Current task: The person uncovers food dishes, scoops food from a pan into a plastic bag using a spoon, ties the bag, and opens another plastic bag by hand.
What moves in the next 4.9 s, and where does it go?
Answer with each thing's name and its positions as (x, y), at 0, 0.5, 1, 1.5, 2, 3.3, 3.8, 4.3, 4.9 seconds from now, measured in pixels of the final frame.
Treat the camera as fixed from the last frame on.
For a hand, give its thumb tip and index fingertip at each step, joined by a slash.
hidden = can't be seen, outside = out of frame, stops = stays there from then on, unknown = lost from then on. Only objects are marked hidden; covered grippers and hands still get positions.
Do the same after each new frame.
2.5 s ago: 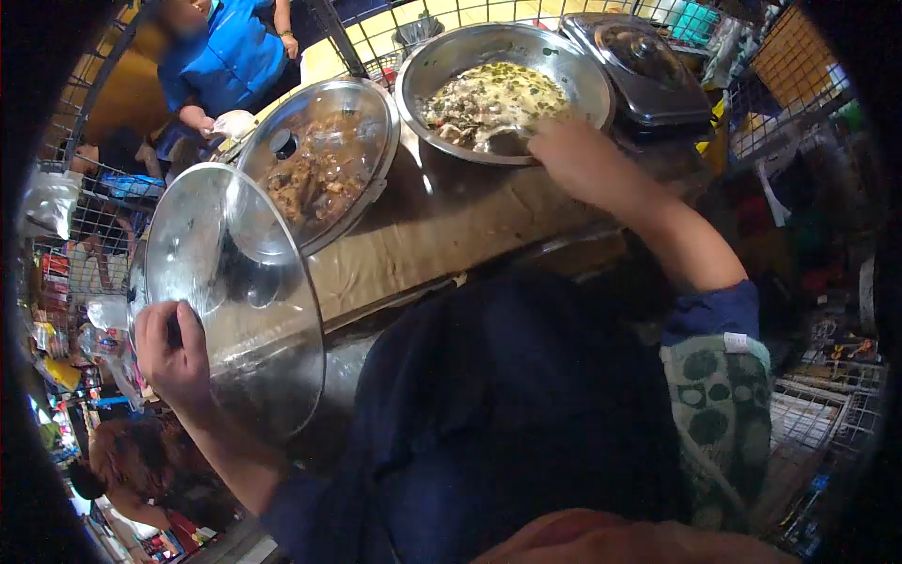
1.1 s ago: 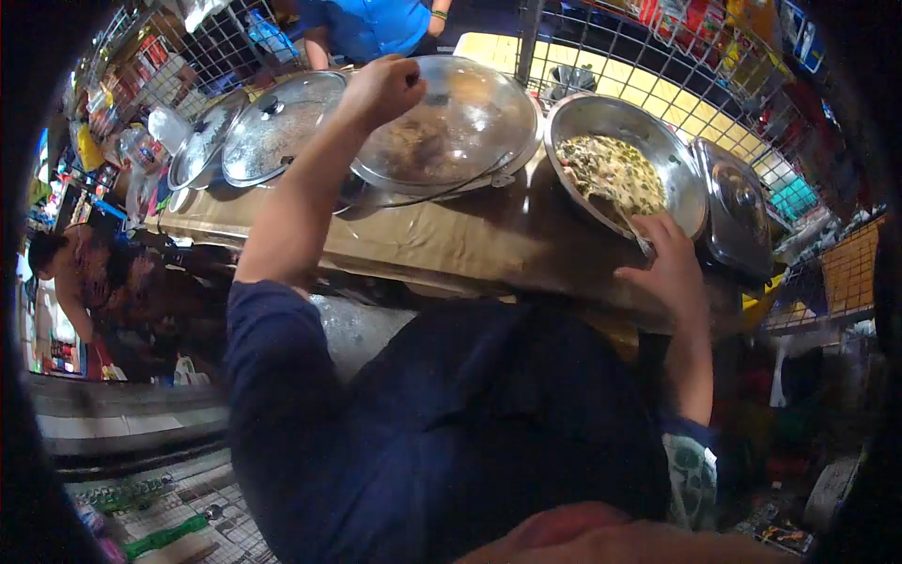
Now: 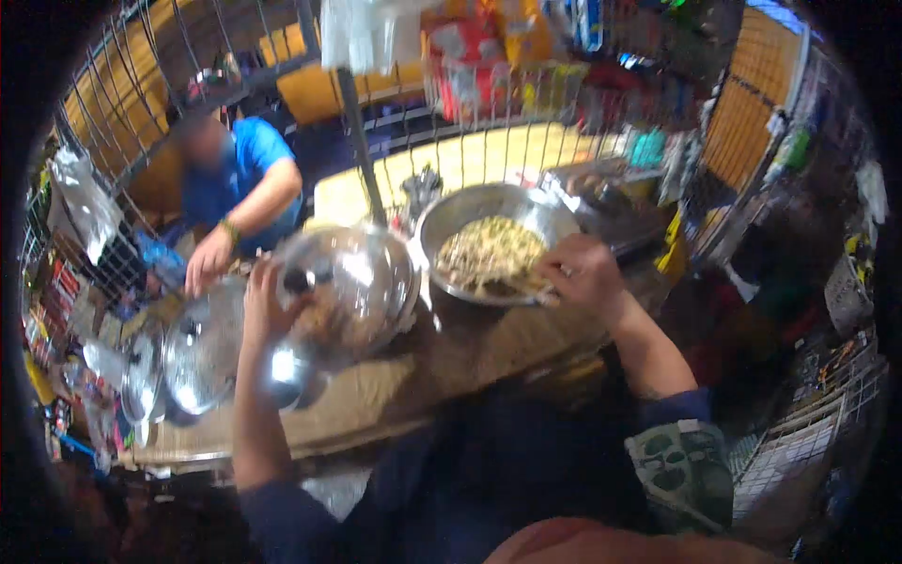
large glass lid with black knob: (335, 293) (329, 301) (329, 301) (337, 302) (338, 300) (317, 300) (292, 313) stops
clear plastic bag: hidden hidden hidden hidden hidden (94, 359) (99, 378) (146, 356) (215, 405)
left hand: (306, 292)/(279, 256) (296, 340)/(271, 299) (230, 417)/(224, 421) (114, 427)/(115, 424) (114, 456)/(116, 457) (66, 352)/(66, 348) (132, 427)/(125, 419) (147, 443)/(138, 436) (143, 447)/(143, 449)
right hand: (547, 267)/(550, 255) outside (370, 314)/(351, 310) (334, 327)/(299, 299) (354, 318)/(325, 286) (240, 319)/(238, 287) (131, 385)/(109, 376) (150, 360)/(152, 347) (244, 416)/(235, 403)

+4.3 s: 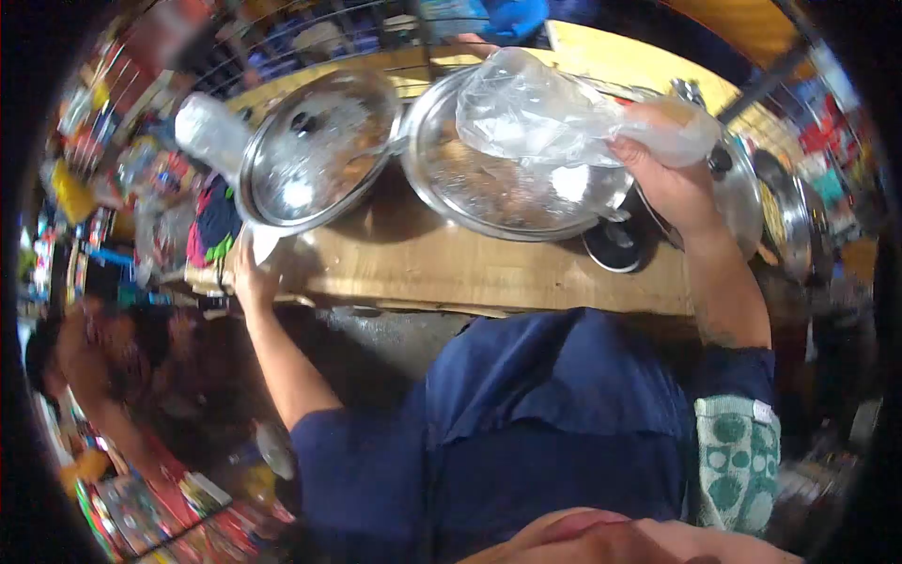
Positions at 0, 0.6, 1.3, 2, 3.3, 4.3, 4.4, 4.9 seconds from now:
metal serving spoon: (753, 242) (753, 242) (753, 242) (753, 242) (753, 242) (740, 234) (730, 230) (726, 180)
clear plastic bag: (564, 116) (665, 254) (757, 307) (752, 277) (715, 259) (766, 274) (761, 275) (766, 177)
small white bowl: (261, 243) (234, 248) (707, 256) (716, 269) (702, 255) (750, 268) (744, 269) (746, 166)
left hand: (276, 249)/(257, 237) (252, 254)/(248, 256) (701, 282)/(711, 273) (733, 272)/(729, 269) (707, 256)/(697, 236) (766, 243)/(768, 247) (759, 241)/(765, 249) (758, 150)/(783, 161)
right hand: (613, 137)/(618, 119) (702, 284)/(706, 267) (773, 325)/(780, 307) (769, 311)/(788, 303) (730, 263)/(730, 250) (778, 264)/(780, 252) (774, 259)/(773, 248) (786, 206)/(783, 202)

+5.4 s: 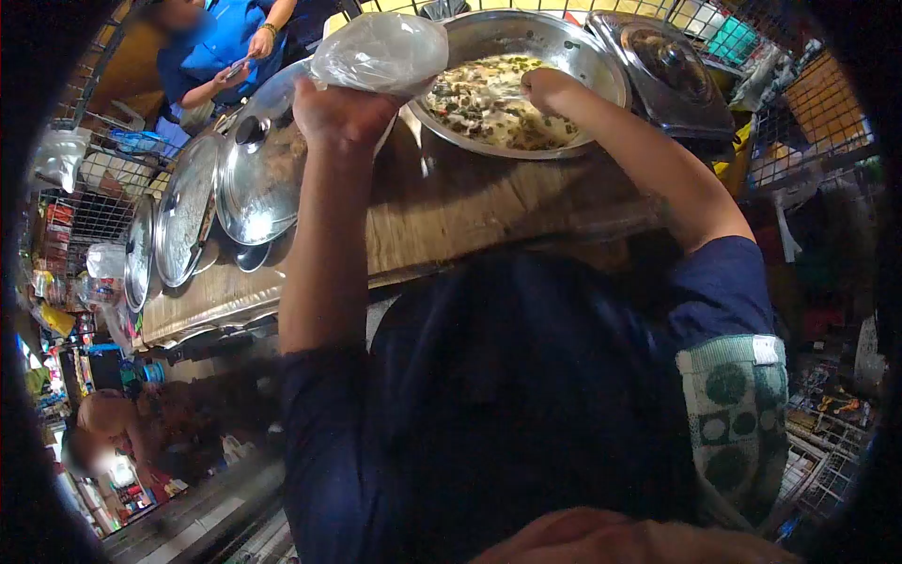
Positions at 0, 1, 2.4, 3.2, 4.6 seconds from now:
metal serving spoon: (507, 96) (485, 46) (520, 40) (546, 78) (466, 9)
clear plastic bag: (381, 55) (441, 66) (410, 70) (398, 69) (452, 75)
small white bowl: (383, 61) (442, 73) (412, 77) (400, 78) (454, 84)
left hand: (314, 58)/(377, 19) (373, 50)/(444, 21) (362, 57)/(396, 39) (328, 71)/(381, 40) (412, 66)/(446, 35)
right hand: (532, 87)/(526, 82) (563, 17)/(562, 8) (579, 35)/(571, 29) (581, 67)/(580, 62) outside

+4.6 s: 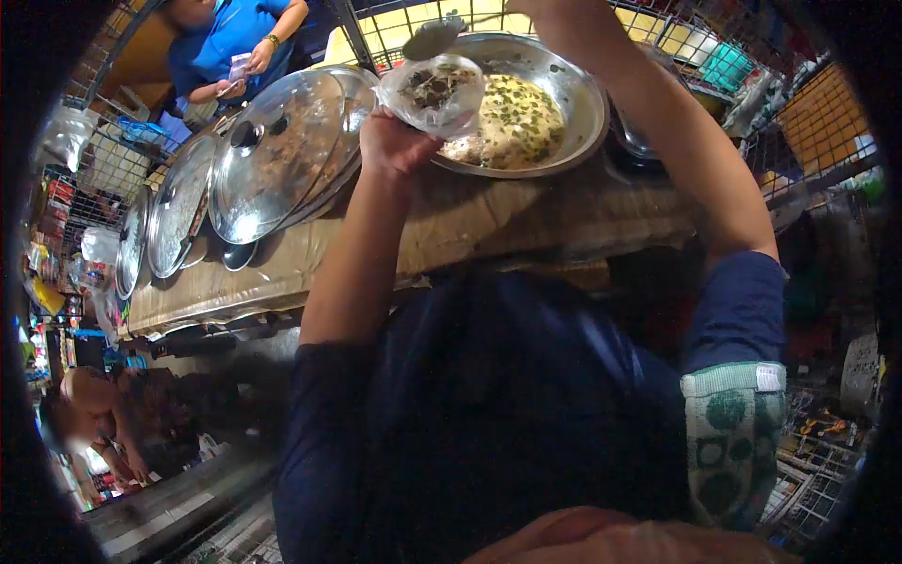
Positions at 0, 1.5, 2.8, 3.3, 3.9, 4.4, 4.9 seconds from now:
metal serving spoon: (451, 31) (472, 29) (516, 78) (520, 101) (524, 125) (522, 146) (505, 110)
clear plastic bag: (431, 93) (436, 88) (395, 88) (424, 88) (410, 87) (406, 86) (391, 87)
small white bowl: (433, 102) (437, 97) (397, 97) (425, 98) (412, 98) (407, 97) (394, 97)
left hand: (396, 84)/(428, 55) (403, 77)/(434, 55) (377, 87)/(364, 73) (384, 77)/(416, 61) (378, 81)/(400, 68) (371, 79)/(398, 62) (363, 86)/(370, 66)
right hand: (542, 8)/(535, 9) (547, 8)/(546, 6) (577, 73)/(571, 70) (597, 37)/(601, 36) (581, 102)/(570, 99) (551, 138)/(545, 130) (567, 101)/(556, 93)

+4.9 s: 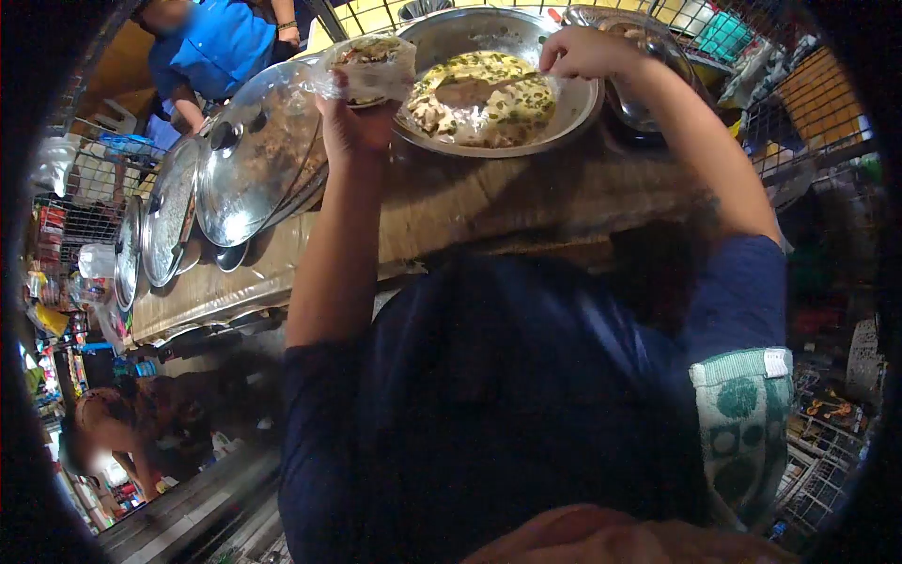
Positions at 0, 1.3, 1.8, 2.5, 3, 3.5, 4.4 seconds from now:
metal serving spoon: (490, 86) (478, 45) (475, 10) (474, 32) (477, 70) (480, 105) hidden
clear plastic bag: (366, 72) (376, 77) (390, 68) (374, 71) (400, 65) (379, 62) (401, 62)
small white bowl: (371, 82) (378, 87) (392, 78) (378, 80) (401, 75) (381, 74) (403, 74)
left hand: (334, 75)/(343, 53) (338, 68)/(367, 55) (350, 56)/(387, 49) (341, 61)/(350, 58) (358, 47)/(395, 39) (337, 51)/(366, 38) (351, 46)/(401, 34)
right hand: (556, 74)/(545, 65) (539, 39)/(531, 32) outside (522, 23)/(518, 18) (562, 28)/(572, 22) (531, 87)/(523, 83) (554, 6)/(552, 3)

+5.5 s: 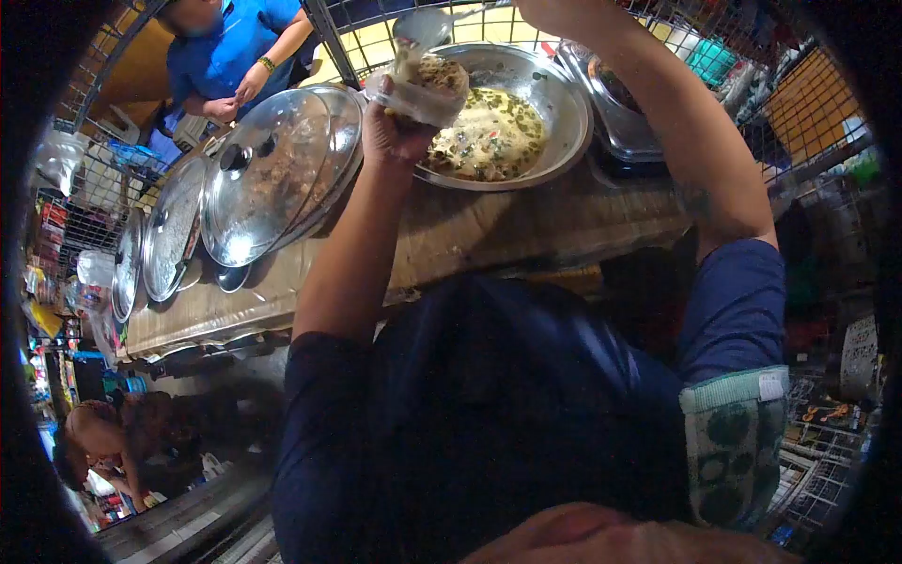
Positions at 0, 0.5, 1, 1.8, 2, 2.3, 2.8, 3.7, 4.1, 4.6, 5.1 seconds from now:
metal serving spoon: (448, 21) (516, 105) (476, 35) (525, 145) (526, 147) (528, 149) (557, 185) stops
clear plastic bag: (420, 89) (407, 92) (413, 94) (428, 85) (432, 85) (434, 85) (429, 83) (410, 144) (390, 223) (390, 218) (367, 250)
small white bowl: (420, 100) (407, 103) (413, 105) (429, 98) (432, 97) (434, 97) (429, 95) (417, 185) (415, 268) (405, 254) (371, 281)
left hand: (381, 73)/(421, 61) (375, 73)/(397, 73) (383, 74)/(410, 67) (399, 65)/(428, 58) (399, 61)/(435, 57) (402, 59)/(435, 53) (393, 59)/(425, 49) (362, 134)/(393, 116) (352, 241)/(373, 208) (374, 236)/(370, 222) (325, 219)/(327, 210)
right hand: (528, 1)/outside (537, 102)/(536, 103) (547, 25)/(544, 29) (569, 156)/(563, 145) (560, 161)/(562, 147) (559, 159)/(565, 143) (484, 116)/(468, 123) (460, 23)/(448, 41) (393, 105)/(380, 122) (416, 131)/(399, 138) (359, 188)/(355, 153)

